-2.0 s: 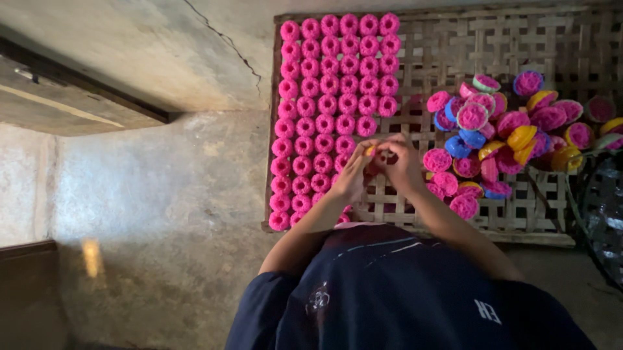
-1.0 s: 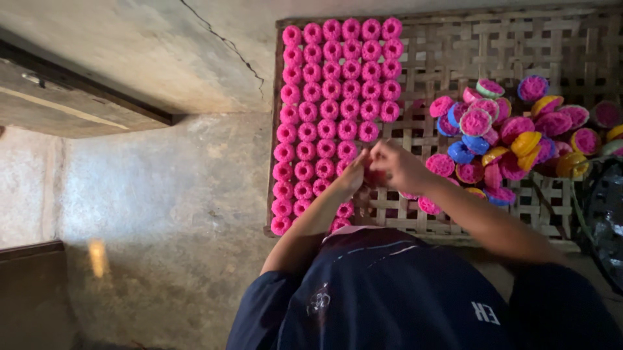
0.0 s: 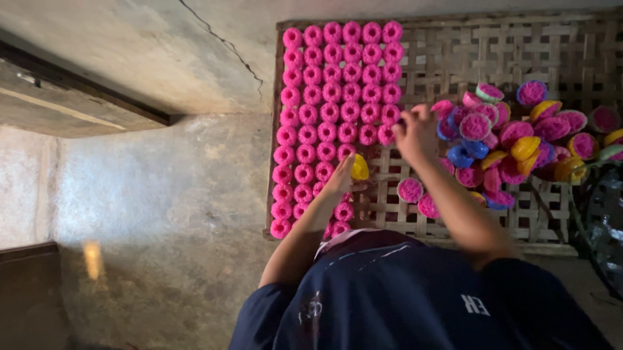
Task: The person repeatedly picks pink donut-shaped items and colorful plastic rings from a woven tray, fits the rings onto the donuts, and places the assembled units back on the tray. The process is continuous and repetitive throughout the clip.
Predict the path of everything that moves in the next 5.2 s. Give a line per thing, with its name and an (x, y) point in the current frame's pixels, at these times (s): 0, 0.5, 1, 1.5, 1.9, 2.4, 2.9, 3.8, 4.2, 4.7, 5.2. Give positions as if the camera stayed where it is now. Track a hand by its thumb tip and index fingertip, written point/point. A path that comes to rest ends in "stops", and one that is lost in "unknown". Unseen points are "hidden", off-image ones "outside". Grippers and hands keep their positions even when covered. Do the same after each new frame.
yellow plastic mold: (359, 167) (367, 155) (332, 179) (370, 180) (362, 178) (356, 170) (337, 168) (343, 174) (346, 176) (315, 175) (313, 179)
pink donut-shaped piece: (386, 134) (371, 132) stops
pink donut-shaped piece: (442, 109) (402, 128) (366, 156) (352, 149) stops
pink donut-shaped piece: hidden hidden hidden (410, 168) (375, 175) (387, 167) (384, 167) (353, 166) stops
pink donut-shaped piece: (410, 190) (410, 190) (410, 190) (410, 190) (410, 190) (410, 190) (410, 190) (360, 192) (351, 188) (365, 178) (350, 177)
mint green plastic mold: (410, 192) (410, 192) (410, 192) (410, 192) (410, 192) (410, 192) (410, 192) (347, 199) (331, 193) (316, 186) (315, 189)
pink plastic mold: hidden hidden hidden (412, 169) (370, 176) (367, 172) (347, 172) hidden hidden hidden hidden
left hand: (351, 154)/(360, 156) (361, 143)/(370, 146) (320, 170)/(332, 167) (363, 163)/(376, 165) (363, 161)/(378, 160) (359, 161)/(365, 156) (341, 162)/(345, 159) (355, 173)/(366, 169) (351, 173)/(358, 169) (321, 167)/(323, 163) (319, 172)/(320, 169)
right hand: (398, 126)/(407, 120) (403, 128)/(407, 120) (368, 151)/(376, 147) (396, 179)/(402, 148) (376, 185)/(375, 170) (406, 166)/(397, 158) (386, 164)/(393, 157) (363, 198)/(363, 180) (364, 191)/(363, 182) (372, 170)/(371, 165) (358, 175)/(364, 166)

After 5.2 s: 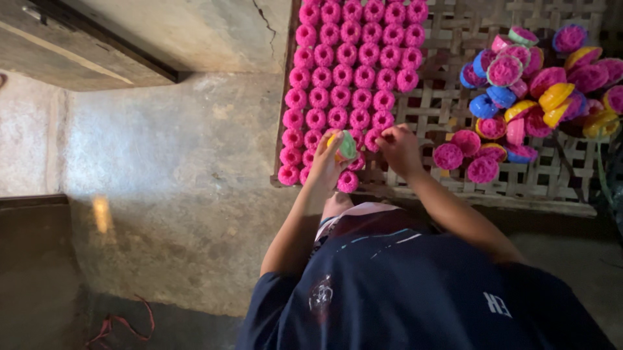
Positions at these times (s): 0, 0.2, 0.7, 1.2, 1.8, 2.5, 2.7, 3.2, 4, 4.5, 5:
yellow plastic mold: (332, 144) (336, 143) (350, 145) (366, 147) (361, 148) (360, 150) (352, 144) (337, 145) (354, 154) (365, 160) (339, 149)
mint green plastic mold: (347, 146) (351, 146) hidden hidden (372, 150) (364, 148) (362, 147) (346, 147) (361, 155) (370, 160) (345, 150)
pink donut-shaped piece: (448, 156) (434, 155) (397, 155) (392, 151) (390, 153) (388, 154) (410, 133) (377, 164) hidden hidden hidden
pink donut-shaped piece: (465, 143) (465, 143) (465, 143) (465, 143) (465, 143) (465, 143) (465, 143) (465, 143) (389, 163) (388, 164) (394, 154)
pink plastic mold: hidden hidden hidden hidden hidden hidden hidden hidden (386, 164) (383, 157) (364, 150)
left hand: (339, 136)/(339, 134) (342, 137)/(344, 134) (383, 142)/(398, 141) (377, 143)/(377, 135) (378, 148)/(368, 139) (377, 147)/(370, 142) (372, 145)/(354, 134) (357, 142)/(340, 136) (371, 155)/(385, 150) (379, 158)/(377, 150) (354, 149)/(347, 139)
right hand: (378, 142)/(386, 133) (419, 159)/(419, 133) (396, 176)/(398, 136) (400, 151)/(401, 142) (386, 158)/(387, 147) (394, 150)/(395, 145) (403, 137)/(412, 130) (379, 164)/(386, 156) (388, 182)/(388, 145) (393, 167)/(393, 158) (397, 152)/(400, 145)

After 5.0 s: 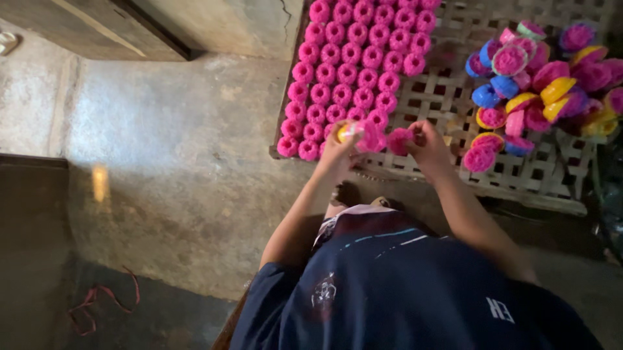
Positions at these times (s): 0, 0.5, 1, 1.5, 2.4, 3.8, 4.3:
yellow plastic mold: (343, 133) (331, 131) (339, 128) (375, 132) hidden (363, 106) (362, 111)
mint green plastic mold: (352, 130) (340, 126) hidden hidden hidden (375, 107) (374, 111)
pink donut-shaped piece: (400, 141) (383, 161) (390, 164) stops
pink plastic mold: (369, 136) (353, 131) (359, 132) (391, 143) hidden (381, 109) (380, 113)
pink donut-shaped piece: (479, 158) (479, 158) (479, 158) (480, 141) (481, 127) (471, 117) hidden
yellow plastic mold: (488, 141) (488, 141) (488, 141) (488, 141) (483, 92) (449, 76) (429, 83)
pink donut-shaped piece: hidden hidden hidden (503, 151) (427, 123) (429, 95) (424, 87)
left hand: (358, 134)/(352, 124) (346, 128)/(340, 120) (353, 128)/(349, 120) (380, 132)/(382, 124) (406, 117)/(412, 110) (387, 117)/(368, 96) (381, 117)/(369, 99)
right hand: (402, 141)/(406, 134) (385, 160)/(394, 159) (396, 142)/(403, 141) (485, 150)/(518, 143) (456, 135)/(466, 116) (418, 103)/(430, 91) (440, 120)/(458, 92)

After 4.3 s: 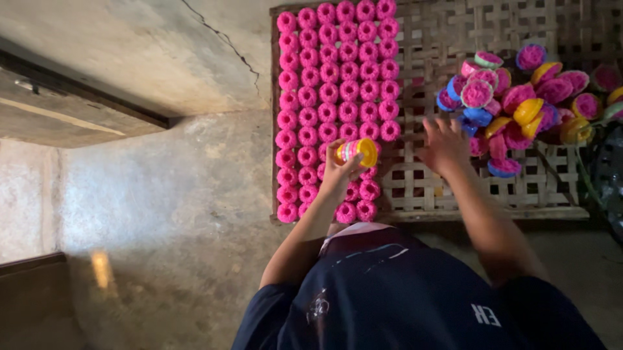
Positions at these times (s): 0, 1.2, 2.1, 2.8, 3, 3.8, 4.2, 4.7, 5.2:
yellow plastic mold: (341, 153) (351, 152) (332, 142) (590, 90) hidden hidden hidden hidden hidden
mint green plastic mold: (351, 151) (361, 150) (341, 141) hidden hidden hidden hidden hidden hidden
pink plastic mold: (357, 152) hidden (348, 140) hidden hidden hidden hidden hidden hidden
yellow plastic mold: (367, 153) (371, 154) (355, 140) outside hidden hidden hidden hidden hidden
mint green plastic mold: hidden hidden hidden hidden hidden (427, 133) (439, 143) (395, 173) (392, 176)
mint green plastic mold: hidden hidden hidden hidden hidden hidden (395, 154) (378, 165) (372, 166)
left hand: (359, 155)/(345, 140) (370, 152)/(359, 141) (358, 143)/(339, 130) (437, 170)/(425, 134) (429, 161)/(425, 144) (383, 127)/(403, 127) (389, 141)/(403, 133) (392, 166)/(398, 154) (386, 166)/(389, 159)
right hand: (415, 146)/(424, 119) (400, 154)/(395, 147) (390, 148)/(401, 142) outside unknown

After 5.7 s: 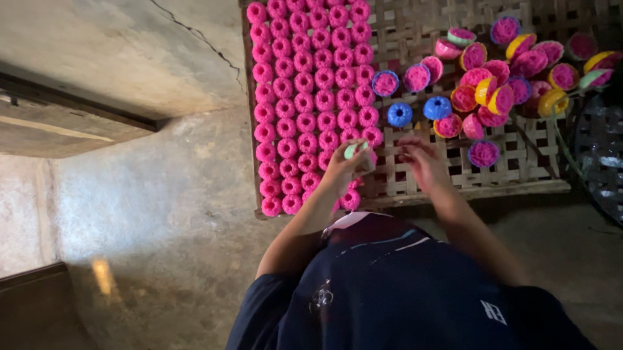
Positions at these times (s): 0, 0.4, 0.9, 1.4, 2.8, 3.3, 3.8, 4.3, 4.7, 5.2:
mint green plastic mold: (366, 160) (376, 162) (383, 157) (395, 161) (411, 151) (401, 155) (421, 129) (400, 114) (417, 144) (449, 117)
mint green plastic mold: (351, 151) (361, 154) hidden hidden (369, 146) (369, 141) (345, 137) (366, 133) (384, 130) (368, 135)
blue plastic mold: (399, 115) (399, 115) (399, 115) (399, 115) hidden hidden (358, 142) (359, 137) (371, 137) (385, 138)
blue plastic mold: (385, 84) (385, 84) (385, 84) (385, 84) (385, 84) (385, 84) (385, 84) (375, 114) (380, 127) (386, 141)
left hand: (365, 152)/(365, 143) (375, 156)/(377, 147) (365, 137)/(378, 137) (375, 135)/(387, 133) (373, 131)/(382, 127) (377, 134)/(387, 130) (351, 127)/(355, 128) (353, 120)/(363, 120) (394, 123)/(404, 119) (379, 127)/(379, 125)
right hand: (407, 148)/(403, 142) (390, 161)/(390, 151) (383, 172)/(388, 139) (383, 161)/(382, 146) (389, 167)/(394, 125) (390, 161)/(387, 150) (405, 132)/(411, 120) (377, 131)/(378, 96) (406, 148)/(405, 136) (433, 118)/(434, 107)

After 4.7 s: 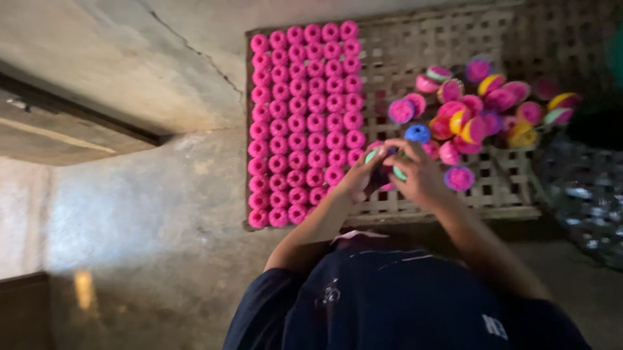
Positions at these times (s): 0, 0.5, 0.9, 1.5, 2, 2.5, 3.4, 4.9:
mint green plastic mold: (399, 172) (431, 148) (390, 164) hidden hidden hidden hidden hidden
mint green plastic mold: (371, 157) (356, 160) (371, 162) hidden hidden hidden hidden hidden
blue plastic mold: (359, 166) (368, 169) (378, 162) hidden hidden hidden hidden hidden
blue plastic mold: (367, 155) (371, 168) (383, 160) hidden hidden hidden hidden hidden
blue plastic mold: (418, 134) (418, 134) (418, 134) (418, 134) (418, 134) (389, 145) (370, 131) hidden
blue plastic mold: (401, 111) (401, 111) (401, 111) (401, 111) (378, 122) (360, 138) hidden (392, 142)
left hand: (380, 151)/(389, 148) (366, 153)/(366, 151) (372, 145)/(386, 149) (377, 147)/(375, 138) (380, 141)/(361, 115) (351, 145)/(360, 131) (352, 135)/(355, 131) (397, 152)/(372, 126)
right hand: (390, 175)/(388, 164) (416, 148)/(418, 138) (377, 177)/(379, 144) unknown

